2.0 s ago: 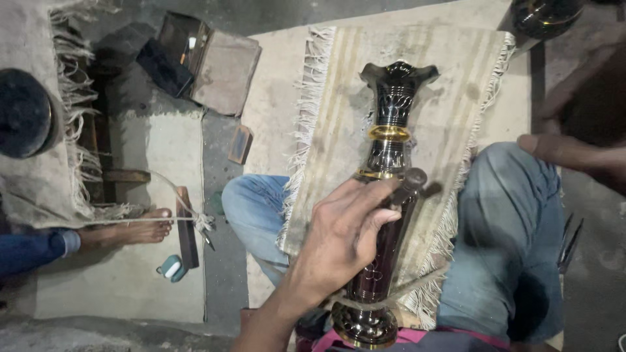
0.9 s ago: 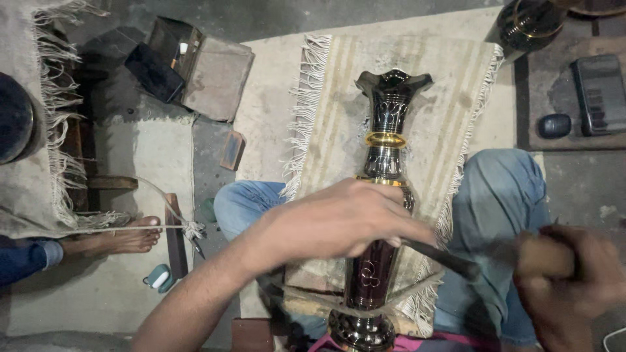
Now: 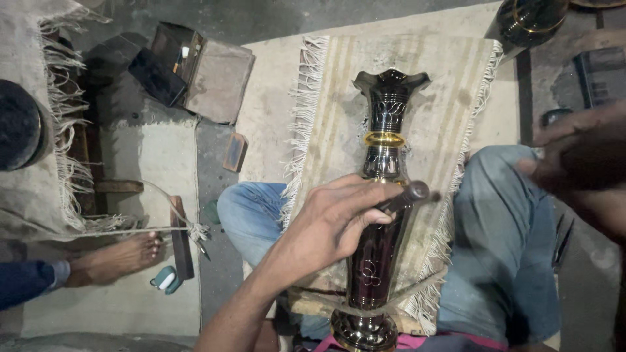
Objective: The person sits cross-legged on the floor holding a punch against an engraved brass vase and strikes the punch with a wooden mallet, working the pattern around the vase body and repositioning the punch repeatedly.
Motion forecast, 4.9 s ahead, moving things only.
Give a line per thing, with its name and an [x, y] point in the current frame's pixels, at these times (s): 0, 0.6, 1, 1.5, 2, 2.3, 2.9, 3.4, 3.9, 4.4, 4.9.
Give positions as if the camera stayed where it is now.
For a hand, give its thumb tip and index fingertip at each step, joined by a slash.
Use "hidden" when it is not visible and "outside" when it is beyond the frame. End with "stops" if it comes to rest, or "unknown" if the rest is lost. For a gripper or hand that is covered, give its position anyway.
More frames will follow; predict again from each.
dark metal punch: [402, 198] [390, 209] [373, 215] [362, 231] [334, 196] [338, 131] [357, 138] [462, 203] [462, 221] [460, 226] [437, 206]
wooden mallet stick: [587, 152] [481, 148] [422, 159] [392, 197] [499, 188] [433, 177] [469, 173] [573, 229] [580, 230] [598, 230] [590, 169]
engraved black and gold brass vase: [377, 213] [377, 213] [377, 213] [377, 213] [377, 213] [383, 211] [393, 208] [411, 233] stops
left hand: [381, 216]/[399, 187] [380, 225]/[386, 201] [375, 231]/[376, 222] [376, 238]/[367, 232] [360, 215]/[346, 194] [369, 154]/[348, 131] [384, 162]/[370, 130] [429, 211]/[463, 192] [406, 214]/[463, 210] [403, 211]/[452, 213] [415, 222]/[428, 198]
right hand: [530, 173]/[535, 145] [521, 180]/[494, 141] [486, 172]/[467, 123] [448, 177]/[422, 137] [448, 214]/[461, 184] [415, 222]/[431, 187] [431, 207]/[449, 174] [508, 234]/[526, 219] [540, 235]/[558, 237] [548, 232]/[563, 209] [542, 191]/[548, 160]

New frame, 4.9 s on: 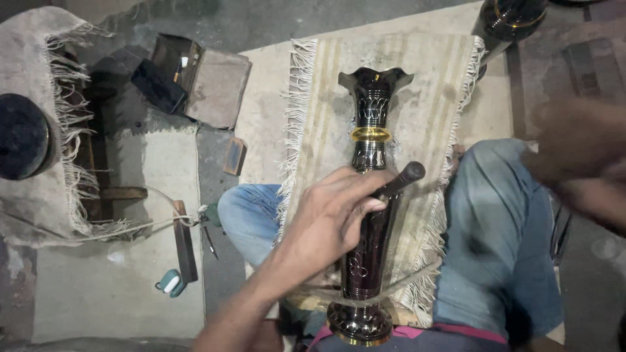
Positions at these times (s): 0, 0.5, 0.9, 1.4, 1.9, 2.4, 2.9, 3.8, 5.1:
dark metal punch: [399, 183] [360, 190] [348, 204] [429, 188] [431, 207] [442, 243] [439, 242] [419, 217] [418, 206]
wooden mallet stick: [577, 147] [418, 136] [442, 146] [553, 166] [572, 226] [536, 270] [532, 265] [587, 207] [519, 137]
left hand: [377, 201]/[390, 173] [361, 205]/[353, 190] [366, 203]/[353, 186] [399, 209]/[427, 181] [382, 218]/[426, 197] [407, 212]/[444, 220] [398, 215]/[437, 220] [382, 227]/[407, 209] [391, 228]/[403, 198]
right hand: [527, 173]/[532, 139] [504, 152]/[479, 95] [521, 177]/[494, 121] [492, 205]/[508, 190] [523, 238]/[542, 217] [509, 237]/[536, 229] [520, 237]/[547, 222] [536, 219]/[543, 186] [527, 197]/[537, 154]

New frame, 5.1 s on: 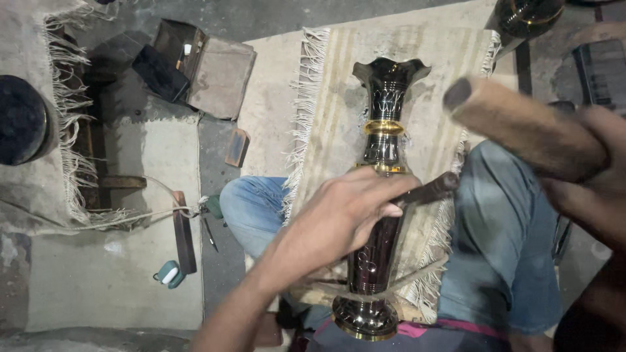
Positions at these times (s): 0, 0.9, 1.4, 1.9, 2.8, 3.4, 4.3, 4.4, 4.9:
dark metal punch: [426, 192] [448, 220] [436, 248] [429, 248] [365, 206] [340, 216] [410, 201] [409, 201] [426, 225]
wooden mallet stick: [528, 129] [588, 252] [558, 284] [573, 269] [453, 158] [366, 179] [537, 161] [581, 199] [539, 230]
left hand: [397, 214]/[411, 183] [386, 194]/[449, 200] [405, 221]/[445, 228] [393, 220]/[429, 228] [365, 220]/[367, 200] [359, 225]/[352, 217] [391, 225]/[401, 193] [389, 225]/[401, 193] [393, 227]/[425, 212]
right hand: [533, 190]/[546, 146] [526, 236]/[551, 238] [536, 251]/[550, 249] [517, 236]/[542, 227] [507, 174]/[502, 129] [442, 173]/[410, 125] [516, 203]/[530, 189] [530, 199]/[545, 186] [534, 240]/[542, 219]

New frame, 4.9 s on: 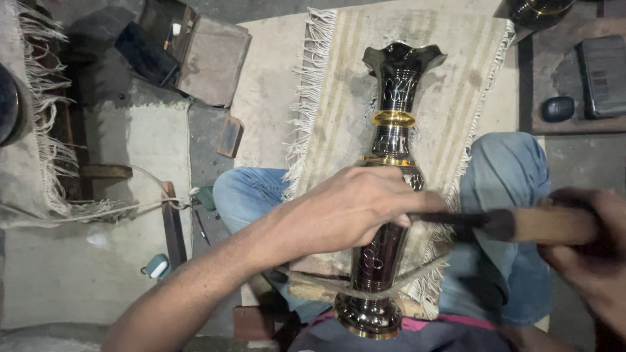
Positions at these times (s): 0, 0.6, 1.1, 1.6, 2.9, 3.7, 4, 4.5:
dark metal punch: [448, 218] [443, 237] [447, 223] [444, 233] [343, 210] [412, 199] [426, 202] [456, 233]
wooden mallet stick: [546, 225] [591, 260] [594, 223] [589, 241] [367, 171] [540, 153] [522, 180] [600, 234]
left hand: [410, 220]/[447, 204] [385, 216]/[437, 218] [404, 223]/[441, 207] [392, 216]/[442, 216] [370, 224]/[359, 216] [399, 221]/[406, 192] [401, 223]/[415, 194] [413, 238]/[452, 216]
right hand: [540, 234]/[549, 214] [542, 246]/[558, 224] [556, 246]/[576, 220] [545, 242]/[569, 214] [417, 80]/[401, 51] [495, 197]/[515, 172] [522, 191]/[532, 173] [536, 221]/[552, 225]

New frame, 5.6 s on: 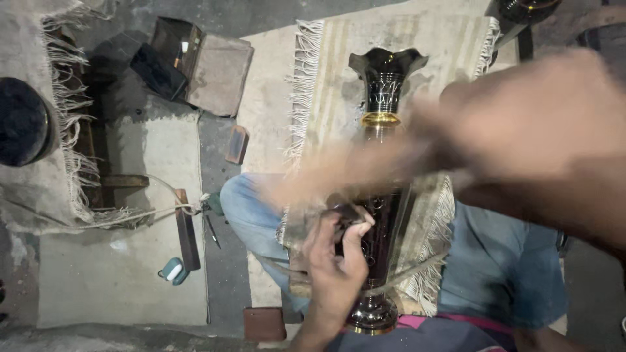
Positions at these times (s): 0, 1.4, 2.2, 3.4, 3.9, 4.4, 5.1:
dark metal punch: [350, 215] [396, 199] [435, 257] [412, 226] [418, 235] [391, 227] [353, 231]
wooden mallet stick: [372, 166] [488, 154] [526, 268] [582, 208] [520, 221] [555, 173] [378, 203]
left hand: [357, 223]/[356, 216] [378, 222]/[382, 194] [381, 235]/[437, 240] [389, 244]/[404, 214] [387, 250]/[417, 224] [371, 240]/[388, 218] [361, 242]/[359, 231]
right hand: [450, 171]/[427, 114] [517, 188]/[513, 154] [517, 239]/[532, 227] [517, 211]/[540, 203] [521, 227]/[530, 199] [488, 199]/[488, 165] [443, 214]/[421, 169]

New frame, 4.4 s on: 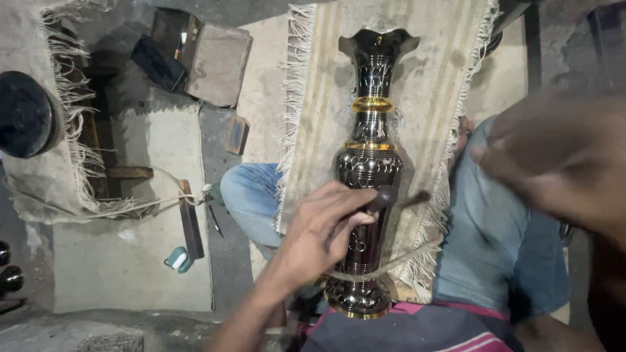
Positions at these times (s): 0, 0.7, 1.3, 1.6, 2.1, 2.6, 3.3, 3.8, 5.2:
dark metal punch: [379, 201] [341, 209] [372, 198] [385, 196] [390, 194] [422, 214] [420, 255] [391, 212] [398, 235]
wooden mallet stick: [558, 137] [363, 174] [395, 151] [557, 108] [489, 166] [583, 204] [501, 260] [550, 209] [576, 209]
left hand: [359, 216]/[375, 191] [349, 219]/[348, 208] [367, 219]/[361, 196] [362, 220]/[374, 186] [372, 218]/[381, 189] [363, 225]/[407, 199] [367, 237]/[413, 236] [374, 232]/[382, 201] [369, 245]/[390, 225]
right hand: [484, 170]/[484, 131] [432, 184]/[409, 136] [464, 173]/[457, 120] [496, 153]/[507, 110] [527, 201]/[515, 171] [507, 213]/[523, 200] [500, 234]/[517, 230] [497, 234]/[511, 222] [494, 219]/[502, 199]

